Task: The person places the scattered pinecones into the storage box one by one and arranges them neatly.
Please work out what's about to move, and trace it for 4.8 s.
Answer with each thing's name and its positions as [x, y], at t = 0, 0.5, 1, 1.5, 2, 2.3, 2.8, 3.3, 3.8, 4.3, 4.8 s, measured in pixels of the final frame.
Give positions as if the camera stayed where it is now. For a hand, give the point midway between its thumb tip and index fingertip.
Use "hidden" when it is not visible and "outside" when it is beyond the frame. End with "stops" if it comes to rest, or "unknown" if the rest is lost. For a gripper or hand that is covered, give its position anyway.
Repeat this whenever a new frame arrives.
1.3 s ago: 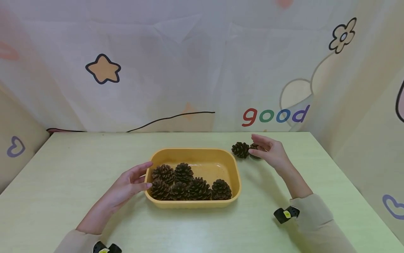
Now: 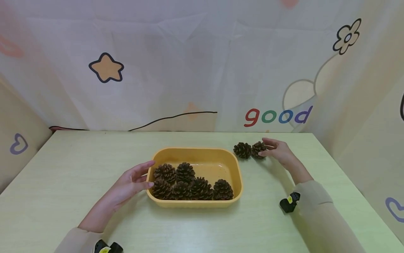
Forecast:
brown pinecone: [259, 150] [259, 151] [259, 150] [261, 150] [265, 150] [266, 150] [261, 153] [247, 157] [229, 160] [215, 162] [208, 164]
right hand: [259, 144] [257, 146] [258, 146] [260, 146] [263, 145] [265, 145] [261, 148] [247, 152] [229, 155] [215, 157] [208, 160]

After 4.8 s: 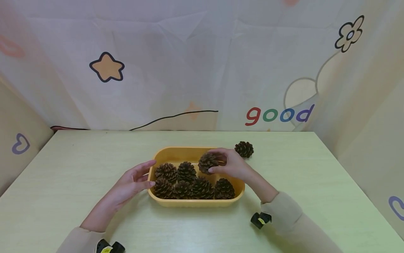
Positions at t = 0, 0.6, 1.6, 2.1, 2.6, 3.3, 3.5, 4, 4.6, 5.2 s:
brown pinecone: [210, 163] [207, 167] [206, 171] stops
right hand: [209, 159] [207, 163] [207, 167] [207, 168] [211, 162] [232, 150] [238, 148] [247, 144] [245, 142] [241, 145]

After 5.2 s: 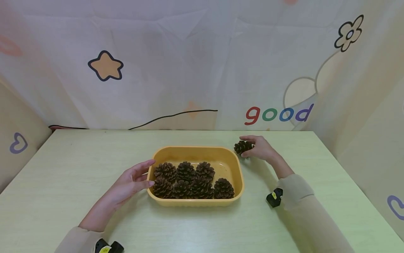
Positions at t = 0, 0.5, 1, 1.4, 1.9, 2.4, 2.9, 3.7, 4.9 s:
dark brown pinecone: [243, 148] [244, 148] [246, 147] [250, 146] [250, 147] [244, 153] [234, 157] [226, 164] hidden
right hand: [240, 145] [240, 145] [242, 144] [246, 143] [248, 143] [242, 147] [233, 152] [225, 159] unknown

